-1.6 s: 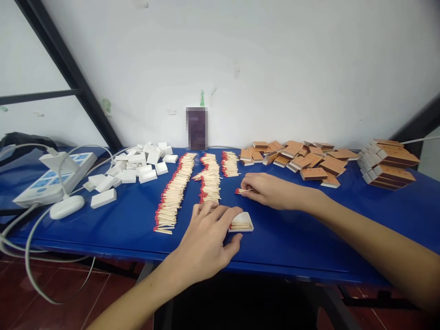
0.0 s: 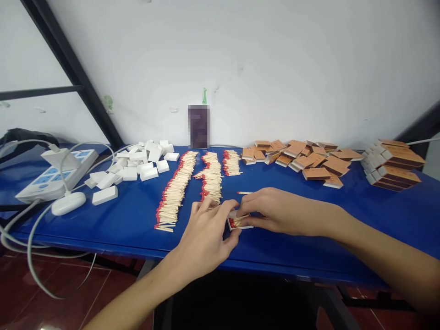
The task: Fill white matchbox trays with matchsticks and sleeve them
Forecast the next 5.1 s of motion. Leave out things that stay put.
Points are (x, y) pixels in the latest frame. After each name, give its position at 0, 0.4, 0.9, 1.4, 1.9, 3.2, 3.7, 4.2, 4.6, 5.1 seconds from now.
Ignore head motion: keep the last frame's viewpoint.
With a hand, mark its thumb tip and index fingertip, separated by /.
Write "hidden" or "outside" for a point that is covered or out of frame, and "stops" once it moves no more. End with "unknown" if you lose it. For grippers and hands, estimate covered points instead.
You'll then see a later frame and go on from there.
single red-tipped matchstick: (245, 192) (245, 192) (245, 192) (245, 192) (245, 192) (250, 198) (241, 218) hidden hidden hidden
left hand: (235, 227)/(240, 210) (236, 226)/(240, 213) (238, 226)/(241, 215) (237, 226)/(241, 213) (236, 227)/(242, 209) (239, 229)/(248, 213) (239, 229)/(245, 201) (238, 229)/(245, 211) (236, 229)/(244, 214) (241, 233)/(246, 225)
right hand: (242, 225)/(240, 228) (244, 223)/(243, 229) (242, 224)/(241, 228) (241, 223)/(242, 226) (244, 219)/(250, 222) (257, 201)/(262, 204) (241, 225)/(252, 225) (244, 198)/(249, 201) (235, 173)/(233, 174) (235, 177)/(235, 179)

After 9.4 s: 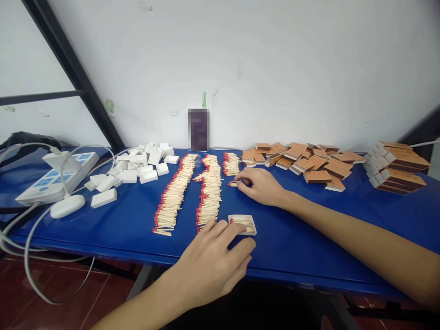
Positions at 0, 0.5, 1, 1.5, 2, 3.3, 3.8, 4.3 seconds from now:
right hand: (239, 183)/(235, 183) (239, 184)/(236, 186) (237, 185)/(236, 184) (237, 185)/(239, 186) (235, 186)/(226, 185) (240, 183)/(237, 183) stops

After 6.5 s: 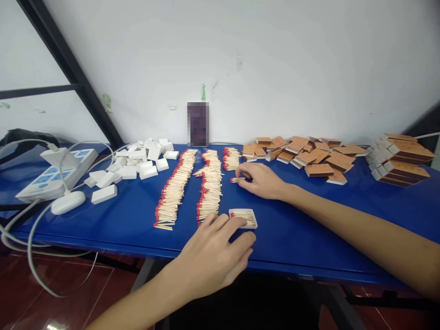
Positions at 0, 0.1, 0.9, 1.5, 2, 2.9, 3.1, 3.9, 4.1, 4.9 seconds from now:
right hand: (240, 180)/(240, 180) (240, 180)/(239, 180) (240, 178)/(238, 177) (239, 177)/(233, 171) stops

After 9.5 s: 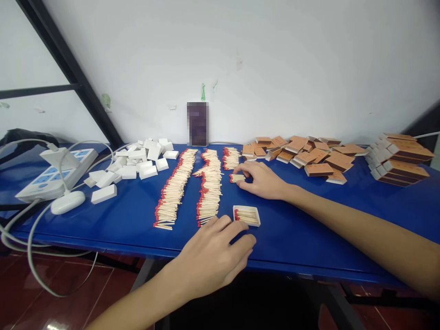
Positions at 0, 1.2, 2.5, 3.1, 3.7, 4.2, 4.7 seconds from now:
small bunch of red-tipped matchsticks: (238, 178) (238, 179) (238, 177) (239, 179) (242, 184) stops
right hand: (238, 181)/(235, 176) (237, 180)/(232, 177) (237, 180)/(232, 174) (234, 180)/(234, 181) (240, 184)/(239, 187) (243, 184)/(244, 188) (244, 183)/(241, 186)

